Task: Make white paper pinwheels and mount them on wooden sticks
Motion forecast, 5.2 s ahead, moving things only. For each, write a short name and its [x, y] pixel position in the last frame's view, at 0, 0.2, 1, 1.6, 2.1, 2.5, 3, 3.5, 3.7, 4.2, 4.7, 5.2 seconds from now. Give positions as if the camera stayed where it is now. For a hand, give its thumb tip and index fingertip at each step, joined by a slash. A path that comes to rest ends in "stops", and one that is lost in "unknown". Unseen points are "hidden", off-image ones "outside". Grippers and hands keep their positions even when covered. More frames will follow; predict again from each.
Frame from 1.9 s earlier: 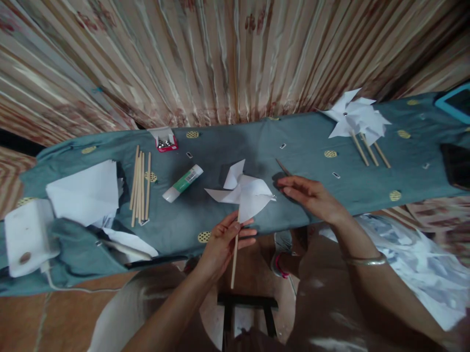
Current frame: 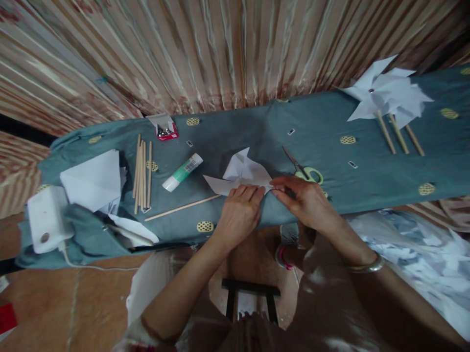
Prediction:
white paper pinwheel: [242, 179] [242, 176] [242, 176] [246, 180] [238, 182] [236, 182] [236, 185] [238, 184] [238, 183] [232, 183] [232, 183] [229, 186]
green and white glue stick: [183, 172] [183, 172] [183, 172] [183, 172] [184, 172] [181, 172] [181, 172] [184, 173] [182, 168] [248, 178] [258, 172] [251, 175]
white glue stick cap: [170, 184] [170, 184] [170, 184] [170, 184] [170, 184] [170, 184] [170, 184] [168, 180] [168, 179] [228, 190] [234, 199] hidden
left hand: [258, 203]/[264, 190] [266, 197]/[267, 189] [263, 191]/[265, 191] [247, 196]/[251, 188] [186, 182]/[181, 164] [211, 195]/[215, 180] [210, 204]/[226, 201] [180, 184]/[177, 170] [179, 179]/[176, 166] [244, 195]/[240, 180] [240, 205]/[238, 194] [244, 212]/[243, 199]
right hand: [275, 190]/[268, 185] [274, 191]/[265, 186] [270, 188]/[262, 187] [280, 178]/[274, 170] [247, 194]/[237, 186] [242, 187]/[236, 178] [236, 193]/[229, 187] [230, 204]/[225, 192] [236, 197]/[228, 189] [244, 180]/[245, 181] [254, 168]/[258, 176] [239, 184]/[249, 180]

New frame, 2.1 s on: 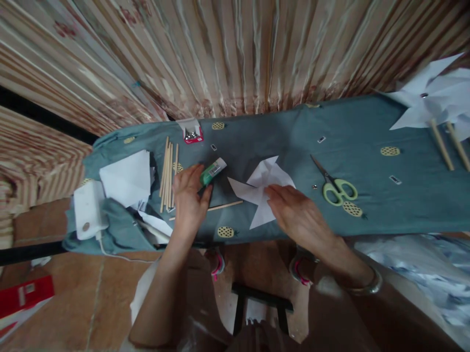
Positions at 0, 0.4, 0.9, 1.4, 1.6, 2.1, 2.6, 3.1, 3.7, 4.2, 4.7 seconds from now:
white paper pinwheel: [263, 189] [261, 189] [261, 192] [262, 191] [263, 191] [261, 191] [261, 191] [256, 194] stops
green and white glue stick: [209, 175] [206, 175] [206, 175] [207, 175] [207, 171] [278, 187] [288, 181] [278, 183] [273, 187] stops
white glue stick cap: [193, 186] [193, 186] [193, 186] [193, 182] [193, 180] [255, 198] [258, 206] hidden hidden hidden hidden
left hand: [210, 185]/[207, 167] [235, 200]/[240, 185] [232, 209]/[249, 207] [202, 185]/[200, 172] [203, 182]/[201, 168] [270, 204]/[265, 188] [263, 213]/[262, 201] [267, 220]/[266, 207] [268, 221]/[269, 209] stops
right hand: [272, 202]/[261, 193] [267, 195]/[260, 184] [260, 200]/[252, 193] [252, 210]/[247, 197] [259, 204]/[252, 195] [274, 189]/[272, 190] [284, 177]/[285, 185] [264, 192]/[274, 187] [261, 194]/[270, 185] stops

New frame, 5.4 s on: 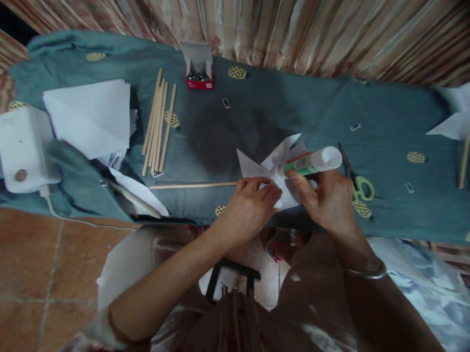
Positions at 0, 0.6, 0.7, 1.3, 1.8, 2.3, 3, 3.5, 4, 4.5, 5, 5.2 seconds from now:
white paper pinwheel: [275, 174] [274, 174] [275, 175] [270, 172] [272, 173] [284, 178] [291, 174] [291, 174] [291, 174] [281, 177] stops
green and white glue stick: [307, 164] [315, 162] [323, 161] [293, 166] [298, 165] [355, 159] [315, 172] [312, 174] [283, 176] [228, 151] stops
white glue stick cap: hidden hidden hidden hidden hidden [277, 199] [269, 180] [274, 183] [256, 184] [207, 160] stops
left hand: [277, 209]/[279, 196] [277, 209]/[279, 197] [277, 209]/[279, 197] [276, 208]/[279, 194] [277, 208]/[279, 195] [279, 207]/[281, 191] [284, 189]/[277, 171] [284, 192]/[277, 171] [268, 190]/[266, 171] [222, 162]/[217, 147] [261, 192]/[266, 187] [265, 185]/[265, 183]
right hand: [289, 174]/[295, 170] [301, 163]/[300, 164] [310, 160]/[306, 162] [275, 175]/[282, 169] [281, 175]/[287, 175] [352, 156]/[337, 160] [339, 167]/[313, 165] [330, 172]/[308, 170] [298, 173]/[280, 178] [301, 202]/[287, 193] [296, 205]/[286, 193] [294, 201]/[286, 189]

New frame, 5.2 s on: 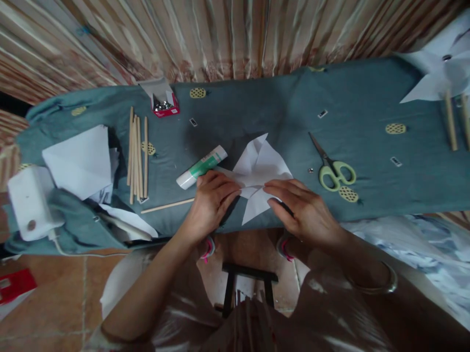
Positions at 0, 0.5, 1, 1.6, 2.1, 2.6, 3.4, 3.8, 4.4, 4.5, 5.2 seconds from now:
white paper pinwheel: [256, 179] [255, 177] [254, 176] [253, 176] [254, 174] [253, 173] [260, 181] [266, 181] [273, 187] [273, 187] [269, 186]
left hand: [240, 192]/[243, 190] [242, 188]/[243, 182] [242, 188]/[243, 181] [242, 188]/[243, 182] [243, 189]/[249, 182] [250, 193]/[250, 186] [251, 193]/[252, 184] [267, 200]/[264, 188] [277, 220]/[276, 215] [275, 219]/[274, 215] [270, 215]/[275, 207]
right hand: [271, 202]/[262, 192] [270, 199]/[258, 190] [273, 195]/[254, 180] [269, 195]/[249, 180] [259, 190]/[247, 182] [269, 188]/[247, 180] [296, 177]/[289, 162] [287, 178]/[288, 162] [310, 190]/[307, 178] [312, 197]/[302, 188] [279, 195]/[275, 197]

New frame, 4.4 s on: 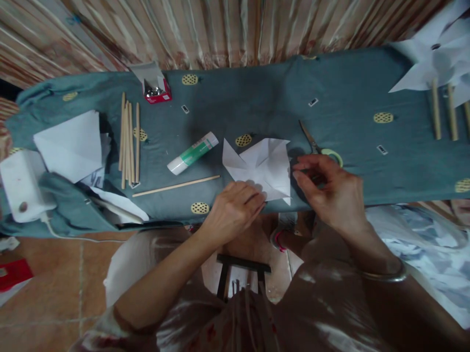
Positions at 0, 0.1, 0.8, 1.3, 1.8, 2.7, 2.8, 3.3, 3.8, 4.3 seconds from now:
left hand: [263, 204]/[263, 200] [262, 203]/[261, 200] [257, 200]/[262, 193] [257, 197]/[262, 191] [257, 197]/[262, 192] [257, 200]/[258, 197] [256, 200]/[258, 196] [257, 201]/[258, 195] [248, 189]/[252, 186] [252, 192]/[260, 186]
right hand: [296, 175]/[294, 164] [296, 181]/[288, 172] [266, 180]/[262, 183] [264, 179]/[261, 181] [264, 182]/[251, 177] [256, 187]/[242, 174] [259, 187]/[243, 175] [279, 163]/[284, 145] [286, 180]/[285, 155] [276, 170]/[274, 164]

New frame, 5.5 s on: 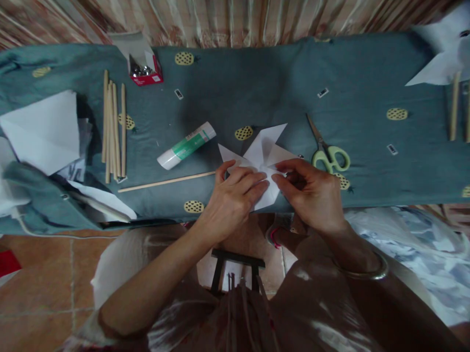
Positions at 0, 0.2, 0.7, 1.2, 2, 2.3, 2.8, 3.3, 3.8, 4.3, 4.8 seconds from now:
white paper pinwheel: [263, 167] [263, 167] [263, 165] [262, 166] [262, 166] [261, 165] [258, 167] [257, 168] [260, 166] [251, 166] [244, 162]
left hand: [259, 193]/[271, 187] [259, 194]/[273, 186] [260, 195]/[274, 186] [262, 194]/[273, 186] [264, 194]/[271, 187] [264, 194]/[270, 188] [253, 196]/[265, 189] [230, 183]/[245, 180] [249, 184]/[253, 176] [264, 175]/[263, 168] [258, 169]/[254, 159]
right hand: [274, 175]/[274, 171] [274, 176]/[274, 171] [274, 175]/[273, 172] [274, 174]/[274, 170] [280, 177]/[266, 170] [276, 180]/[258, 170] [275, 185]/[253, 170] [275, 186]/[255, 169] [275, 183]/[260, 171] [267, 194]/[253, 166] [258, 207]/[253, 167]

